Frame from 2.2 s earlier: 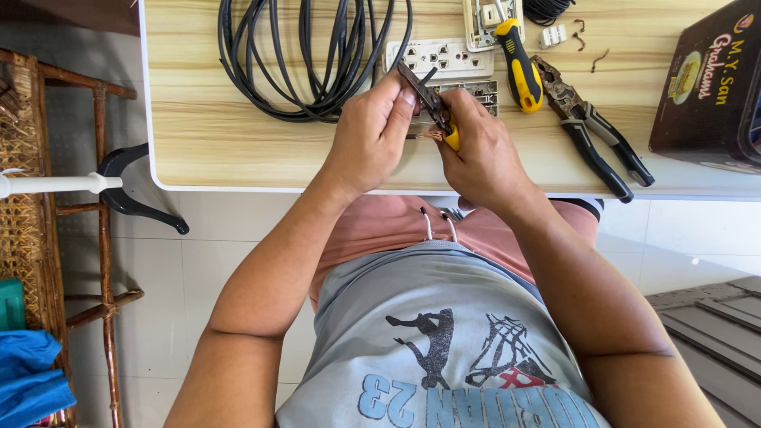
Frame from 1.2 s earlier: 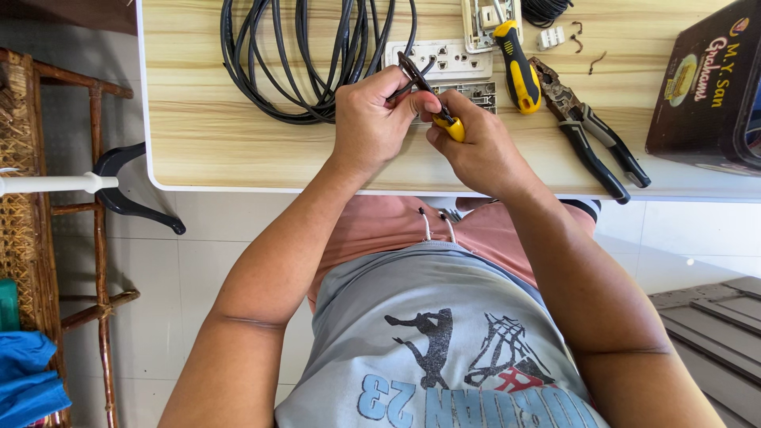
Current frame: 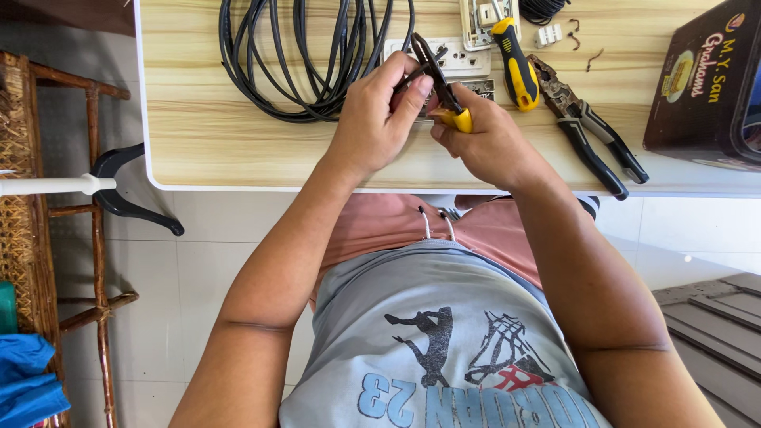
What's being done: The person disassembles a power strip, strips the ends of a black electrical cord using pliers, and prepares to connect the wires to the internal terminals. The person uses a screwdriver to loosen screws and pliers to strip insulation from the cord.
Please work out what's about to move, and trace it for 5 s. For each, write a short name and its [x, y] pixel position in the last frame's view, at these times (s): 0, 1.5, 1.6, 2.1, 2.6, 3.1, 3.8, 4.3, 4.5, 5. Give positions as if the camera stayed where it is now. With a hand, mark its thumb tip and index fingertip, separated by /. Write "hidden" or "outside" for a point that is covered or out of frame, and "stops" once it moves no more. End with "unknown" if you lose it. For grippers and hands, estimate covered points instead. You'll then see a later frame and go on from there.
left hand: [432, 84]/[415, 82] [418, 78]/[415, 80] [420, 79]/[415, 80] [422, 78]/[415, 79] [423, 78]/[414, 80] [449, 98]/[420, 86] [448, 105]/[407, 104] [449, 103]/[412, 97] [433, 94]/[420, 94] [426, 84]/[422, 90]
right hand: [431, 131]/[430, 112] [436, 139]/[435, 111] [436, 137]/[435, 113] [433, 129]/[441, 113] [434, 126]/[441, 113] [444, 127]/[451, 107] [436, 135]/[443, 122] [433, 135]/[441, 120] [436, 135]/[440, 115] [448, 142]/[442, 114]

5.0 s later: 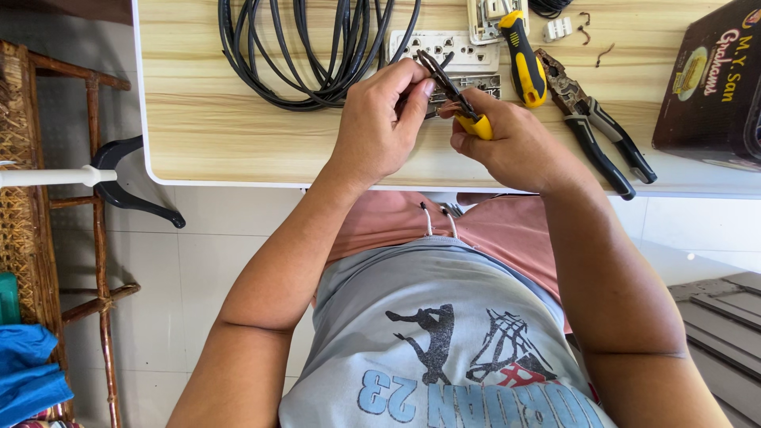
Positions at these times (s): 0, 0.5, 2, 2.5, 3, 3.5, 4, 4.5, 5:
left hand: [430, 81]/[426, 87] [430, 81]/[423, 91] [441, 95]/[426, 90] [445, 98]/[407, 108] [430, 81]/[423, 85] [428, 82]/[421, 86] [432, 84]/[426, 91] [461, 117]/[430, 99] [454, 97]/[420, 101]
right hand: [451, 141]/[446, 112] [450, 135]/[453, 114] [431, 140]/[429, 127] [430, 145]/[425, 133] [443, 137]/[445, 119] [438, 137]/[446, 112] [443, 133]/[454, 113] [443, 132]/[454, 117] [435, 132]/[442, 125]

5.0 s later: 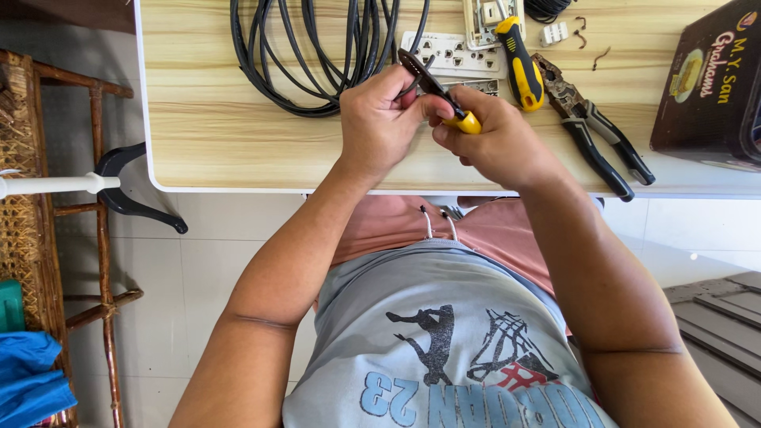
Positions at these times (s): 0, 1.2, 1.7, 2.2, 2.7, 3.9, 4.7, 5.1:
yellow-handled wire stripper pliers: [445, 99] [442, 95] [454, 106] [457, 112] [455, 113] [455, 117] [460, 116] [464, 114]
left hand: [450, 99]/[416, 103] [447, 90]/[417, 97] [428, 95]/[422, 97] [422, 89]/[425, 98] [425, 88]/[428, 99] [427, 89]/[427, 103] [433, 89]/[421, 100] [462, 115]/[427, 106]
right hand: [432, 134]/[439, 127] [427, 126]/[429, 123] [438, 138]/[436, 115] [443, 150]/[440, 131] [441, 147]/[440, 126] [440, 151]/[440, 134] [447, 133]/[457, 118] [455, 135]/[464, 116]

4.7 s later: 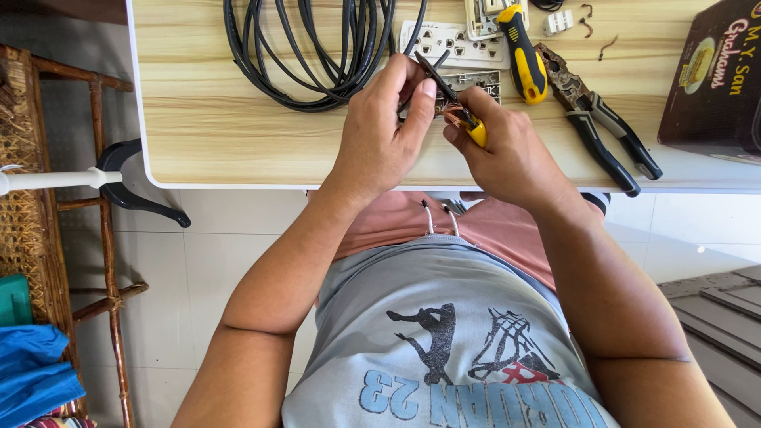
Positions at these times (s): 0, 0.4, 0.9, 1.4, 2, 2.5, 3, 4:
left hand: [431, 82]/[420, 94] [462, 109]/[426, 100] [454, 114]/[420, 117] [455, 107]/[419, 111] [429, 86]/[426, 97] [432, 87]/[431, 94] [434, 93]/[428, 101] [426, 95]/[431, 99]
right hand: [447, 128]/[458, 112] [456, 130]/[465, 109] [444, 154]/[439, 142] [441, 153]/[436, 134] [446, 151]/[441, 121] [445, 147]/[444, 119] [447, 144]/[454, 126] [447, 152]/[446, 116]

